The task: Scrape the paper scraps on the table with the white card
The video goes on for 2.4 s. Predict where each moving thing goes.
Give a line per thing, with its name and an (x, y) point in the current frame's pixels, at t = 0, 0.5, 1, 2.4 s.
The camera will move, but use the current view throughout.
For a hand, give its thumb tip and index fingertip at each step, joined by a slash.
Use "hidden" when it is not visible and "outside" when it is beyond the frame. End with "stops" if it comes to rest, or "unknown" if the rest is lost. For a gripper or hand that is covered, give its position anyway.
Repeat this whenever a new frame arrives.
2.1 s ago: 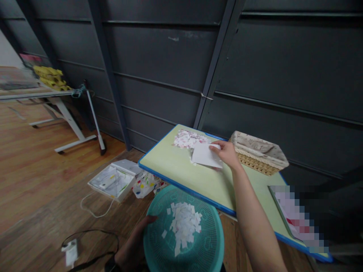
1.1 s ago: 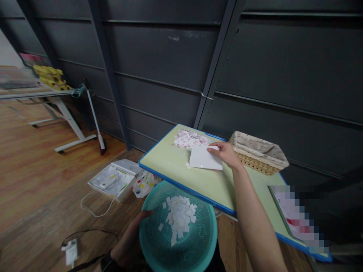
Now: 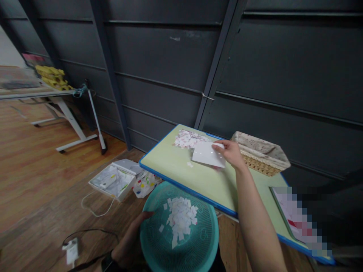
white card: (208, 154) (204, 152) (198, 155) (198, 162)
teal plastic colander basket: (179, 227) (179, 227) hidden (173, 223)
small clump of white paper scraps: (189, 164) (189, 164) (188, 165) (182, 174)
right hand: (213, 146)/(211, 146) (210, 145)/(208, 144) (205, 147)/(204, 146) (202, 154)/(203, 154)

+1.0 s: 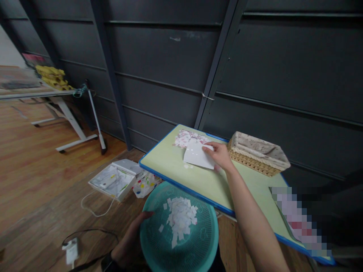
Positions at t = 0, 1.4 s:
small clump of white paper scraps: (188, 165) (182, 174)
right hand: (205, 147)/(204, 146) (202, 154)/(203, 154)

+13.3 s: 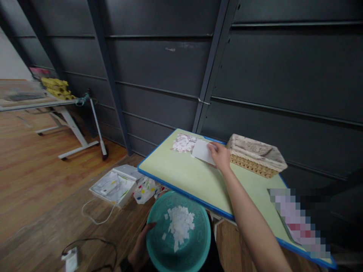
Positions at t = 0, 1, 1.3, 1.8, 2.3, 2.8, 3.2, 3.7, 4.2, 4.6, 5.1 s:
white card: (203, 151) (205, 153) (203, 152) (208, 152) (208, 153) (206, 155) (205, 157) (202, 159) (198, 164) (191, 172) (205, 158)
small clump of white paper scraps: hidden (193, 157) (191, 157) (193, 160) (194, 160) (191, 166) (188, 169) (186, 168) (182, 175) (177, 195) hidden
left hand: (160, 222)/(164, 220) (159, 223)/(165, 222) (159, 222)/(164, 220) (159, 223)/(164, 221) (160, 224)/(164, 221) (158, 218)/(162, 215) (155, 214)/(160, 210) (156, 213)/(161, 211) (153, 210)/(158, 210) stops
right hand: (211, 145)/(209, 144) (211, 145)/(210, 145) (209, 146)/(207, 144) (215, 144)/(214, 143) (214, 145)/(211, 145) (212, 146)/(209, 146) (210, 147)/(208, 148) (206, 149)/(205, 150) (201, 154)/(199, 154) (193, 159)/(192, 159) (211, 149)/(209, 149)

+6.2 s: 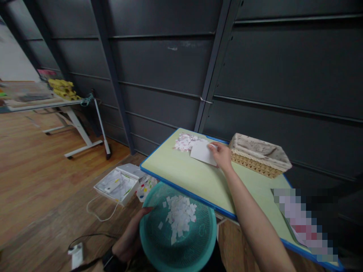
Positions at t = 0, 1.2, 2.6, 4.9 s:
white card: (203, 153) (204, 148) (190, 149) (193, 151)
right hand: (210, 144)/(209, 144) (211, 145)/(211, 143) (195, 148)/(194, 145) (200, 146)/(198, 144)

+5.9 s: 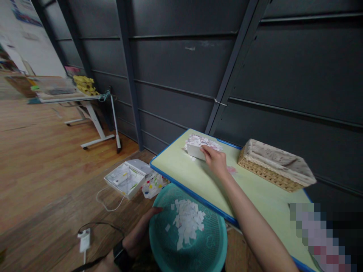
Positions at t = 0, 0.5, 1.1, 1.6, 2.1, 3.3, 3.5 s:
white card: (196, 152) (197, 152) (205, 154) (213, 157) (210, 160) (212, 163) (208, 164)
teal plastic colander basket: (188, 230) (189, 230) (187, 229) (184, 226) stops
small clump of white paper scraps: (193, 159) (193, 159) (196, 161) (196, 162) (193, 165) (192, 173) (192, 173)
left hand: (164, 209)/(173, 210) (164, 208)/(168, 213) (164, 208)/(172, 211) (163, 206)/(168, 208) (162, 206)/(166, 205) stops
right hand: (203, 151)/(201, 148) (204, 150)/(202, 147) (212, 148)/(210, 147) (221, 149)/(219, 149) (216, 151)/(216, 152) (215, 153)/(217, 154) (213, 155)/(214, 154)

